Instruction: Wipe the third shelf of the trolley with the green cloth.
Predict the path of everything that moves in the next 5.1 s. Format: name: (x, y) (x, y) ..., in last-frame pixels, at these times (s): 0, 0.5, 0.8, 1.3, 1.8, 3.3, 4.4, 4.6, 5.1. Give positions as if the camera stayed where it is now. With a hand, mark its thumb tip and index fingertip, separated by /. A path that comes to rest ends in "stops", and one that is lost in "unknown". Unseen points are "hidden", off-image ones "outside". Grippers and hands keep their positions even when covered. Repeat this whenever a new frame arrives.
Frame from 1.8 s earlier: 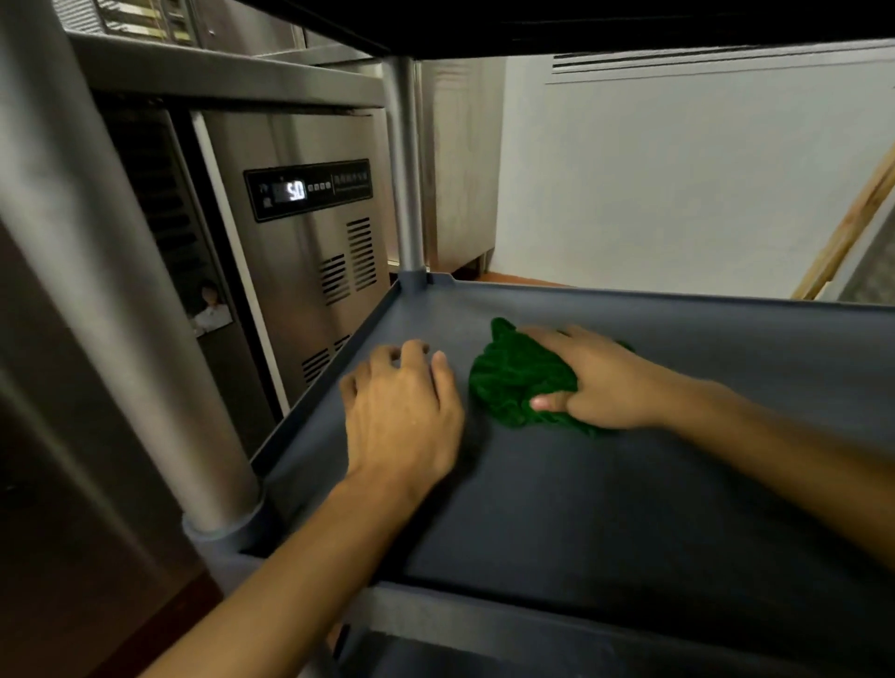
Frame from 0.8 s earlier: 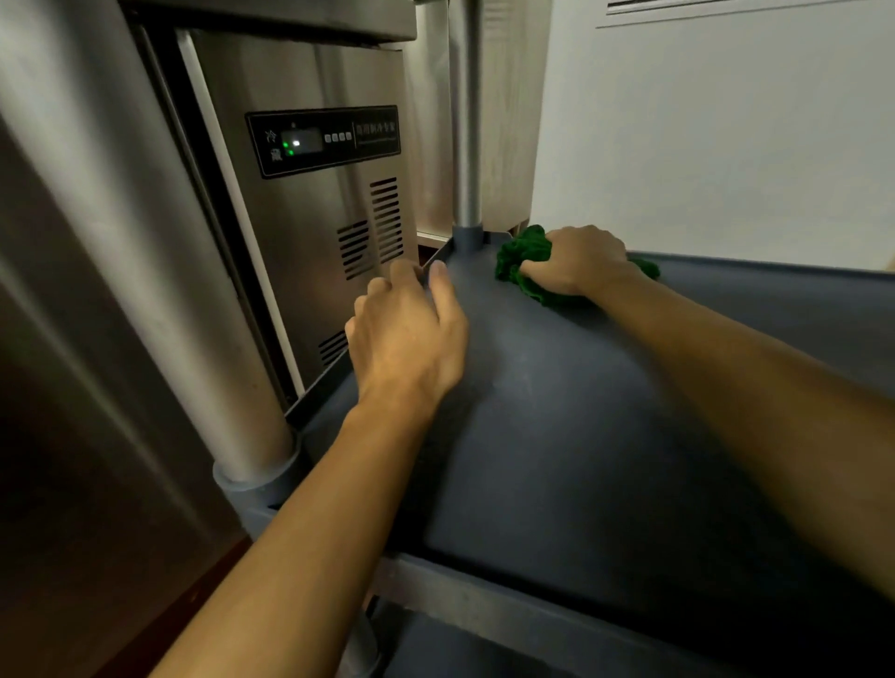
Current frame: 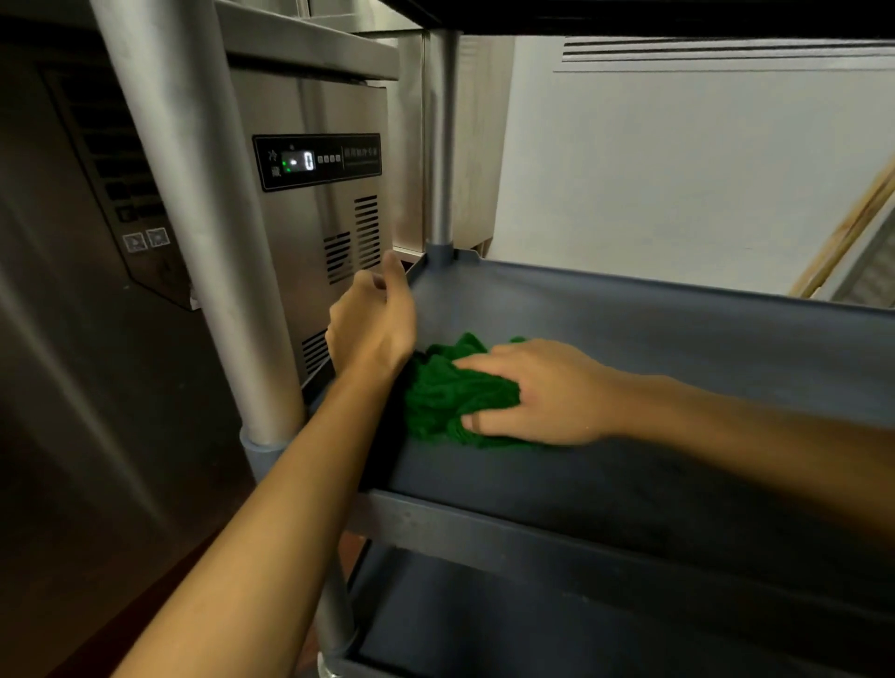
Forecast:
green cloth: (464, 394) (697, 488) (640, 478) (545, 461) (414, 405) (462, 325) (460, 273) (496, 259) (735, 286)
left hand: (388, 246)/(392, 290) (422, 268)/(422, 305) (441, 336)/(443, 331) (394, 332)/(398, 296) (396, 326)/(391, 289) (443, 303)/(434, 284) (496, 364)/(447, 296) (495, 348)/(447, 295) (474, 371)/(452, 297)
right hand: (463, 418)/(447, 362) (733, 550)/(679, 456) unknown

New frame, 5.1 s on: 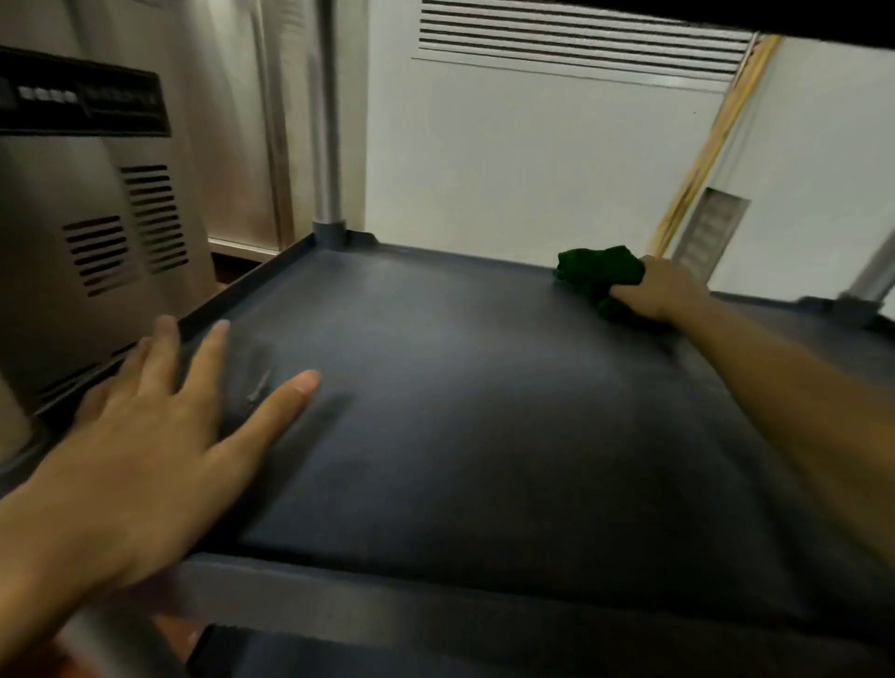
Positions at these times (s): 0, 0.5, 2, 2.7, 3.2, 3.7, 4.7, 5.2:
green cloth: (604, 275) (660, 291) (733, 366) (697, 460) outside outside (251, 432) (212, 434)
left hand: (299, 419)/(255, 307) (767, 454)/(680, 343) (829, 378)/(703, 369) (843, 371)/(701, 378) (790, 375)/(683, 386) (457, 471)/(430, 399) (490, 462)/(424, 357) (469, 464)/(427, 355)
right hand: (605, 291)/(631, 282) (652, 305)/(692, 281) (739, 396)/(746, 364) (690, 490)/(661, 399) outside outside (431, 610)/(384, 465) unknown

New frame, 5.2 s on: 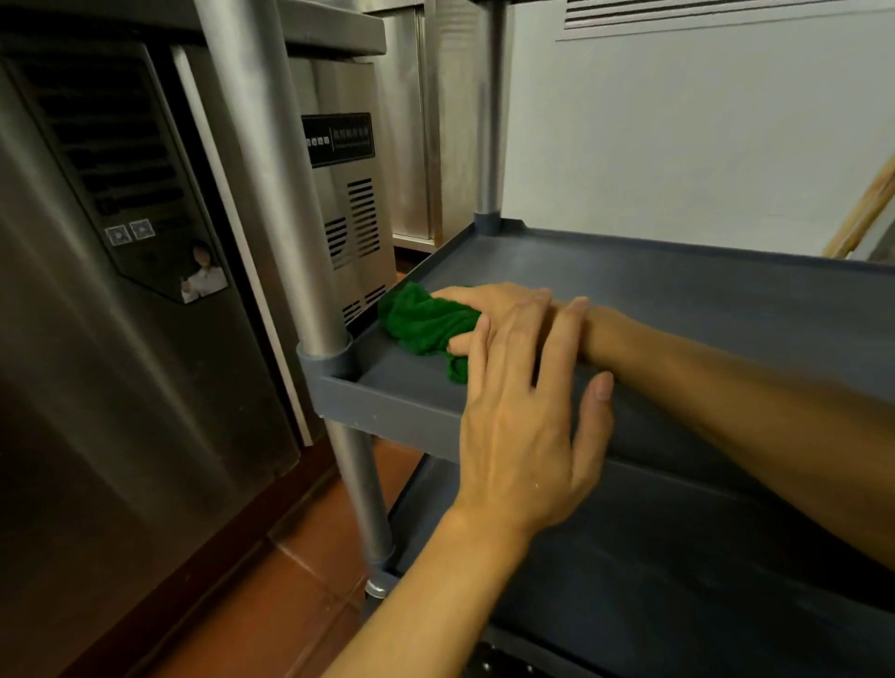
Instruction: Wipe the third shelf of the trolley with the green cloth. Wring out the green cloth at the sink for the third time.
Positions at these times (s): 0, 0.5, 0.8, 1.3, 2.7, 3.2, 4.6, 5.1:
green cloth: (436, 342) (412, 349) (423, 331) (389, 622) hidden hidden hidden hidden
left hand: (593, 368)/(567, 301) (547, 375)/(511, 294) (343, 418)/(300, 327) (353, 628)/(346, 591) unknown

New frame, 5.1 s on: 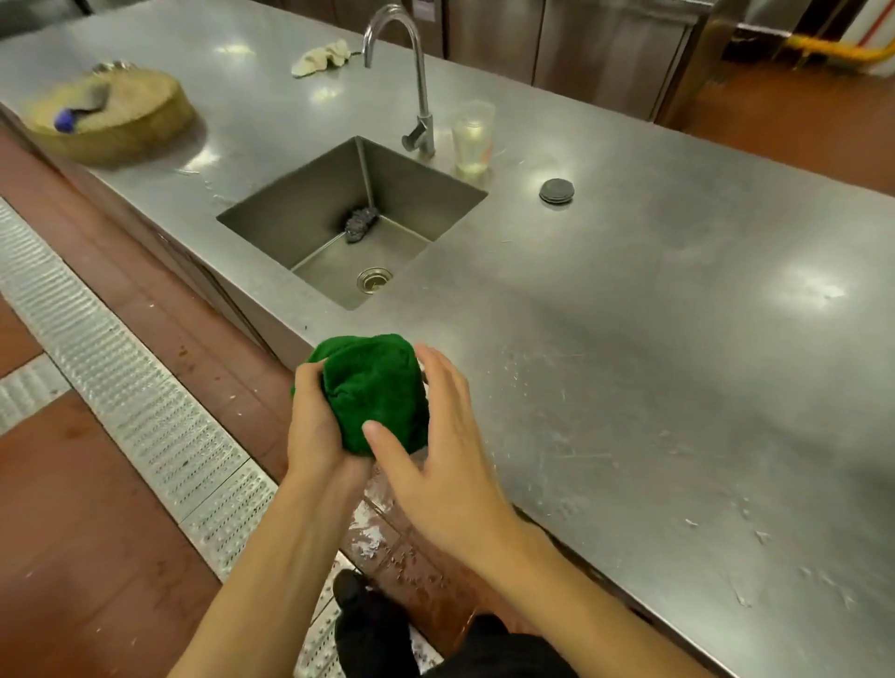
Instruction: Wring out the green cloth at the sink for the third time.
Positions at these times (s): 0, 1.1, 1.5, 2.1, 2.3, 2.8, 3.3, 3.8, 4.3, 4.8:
green cloth: (372, 391) (266, 106) (306, 125) (276, 112) (296, 123) (320, 131) (321, 126) (329, 149) (335, 166) (326, 118)
left hand: (337, 361)/(375, 355) (268, 74)/(260, 98) (306, 74)/(297, 98) (288, 21)/(295, 66) (284, 13)/(294, 54) (293, 155)/(308, 103) (314, 139)/(314, 133) (320, 159)/(321, 155) (318, 134)/(317, 169) (332, 117)/(332, 111)
right hand: (370, 423)/(419, 339) (278, 71)/(279, 110) (325, 95)/(322, 125) (276, 151)/(333, 136) (302, 169)/(319, 162) (325, 133)/(325, 112) (334, 145)/(329, 73) (337, 154)/(345, 137) (354, 162)/(363, 144) (313, 147)/(323, 143)

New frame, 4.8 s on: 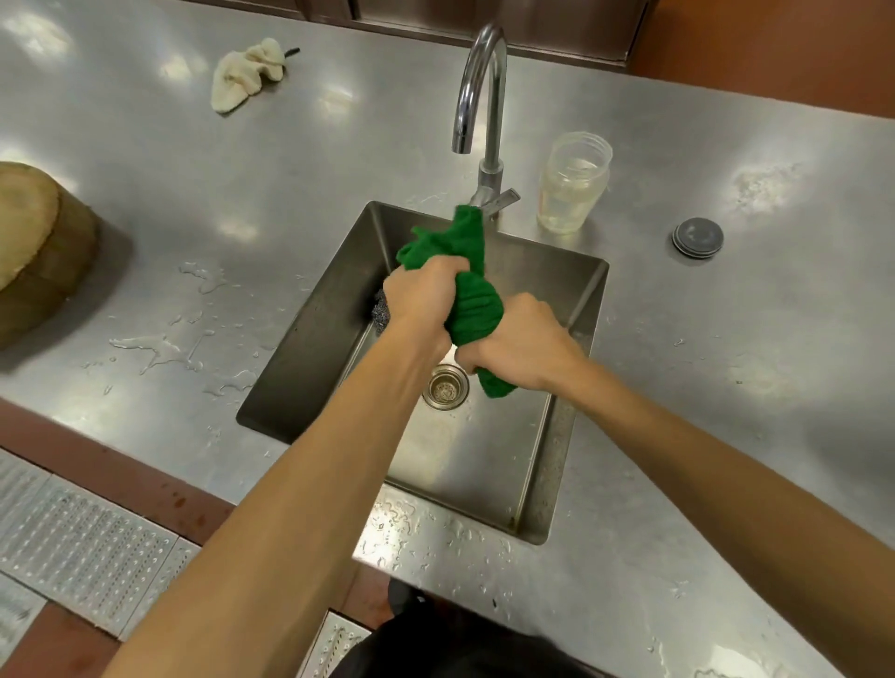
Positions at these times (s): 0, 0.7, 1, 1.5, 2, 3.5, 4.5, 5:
green cloth: (464, 291) (451, 305) (451, 332) (463, 272) (473, 279) (458, 322) (479, 294) (458, 312)
left hand: (466, 280)/(459, 266) (436, 280)/(432, 277) (423, 307)/(440, 309) (449, 254)/(447, 254) (480, 253)/(480, 241) (469, 300)/(458, 280) (497, 265)/(494, 241) (471, 261)/(473, 252)
right hand: (465, 357)/(487, 349) (446, 352)/(461, 303) (481, 386)/(489, 300) (455, 323)/(477, 319) (464, 356)/(451, 335) (459, 358)/(476, 344) (494, 365)/(467, 354) (442, 349)/(438, 354)

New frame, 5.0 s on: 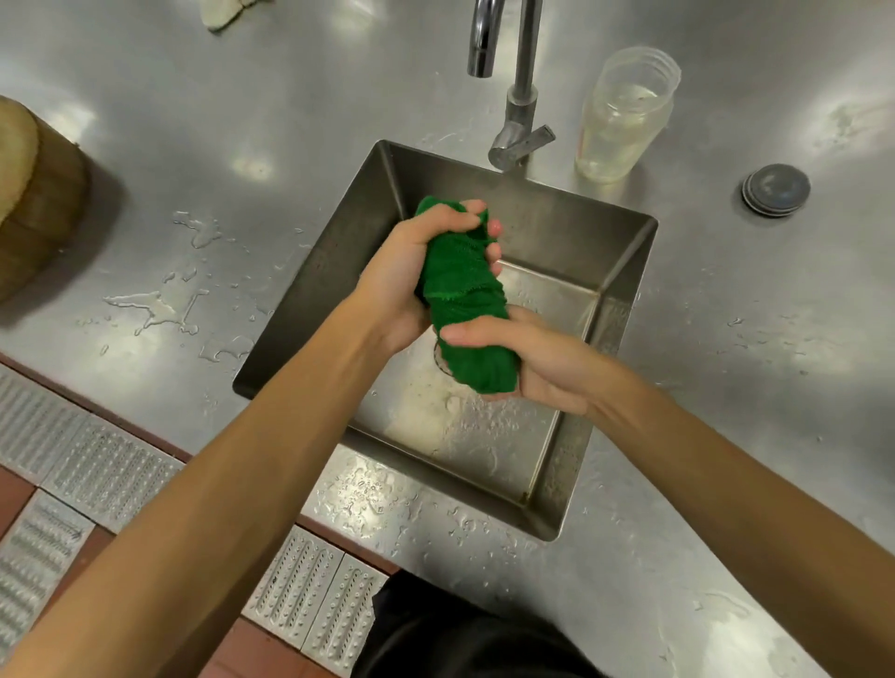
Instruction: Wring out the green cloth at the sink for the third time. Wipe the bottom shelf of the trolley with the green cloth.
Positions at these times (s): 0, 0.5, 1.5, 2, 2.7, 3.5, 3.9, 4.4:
green cloth: (463, 294) (461, 353) outside hidden hidden hidden hidden hidden
left hand: (483, 227)/(486, 215) (445, 299)/(435, 252) outside unknown
right hand: (439, 343)/(436, 345) (485, 342)/(475, 378) unknown

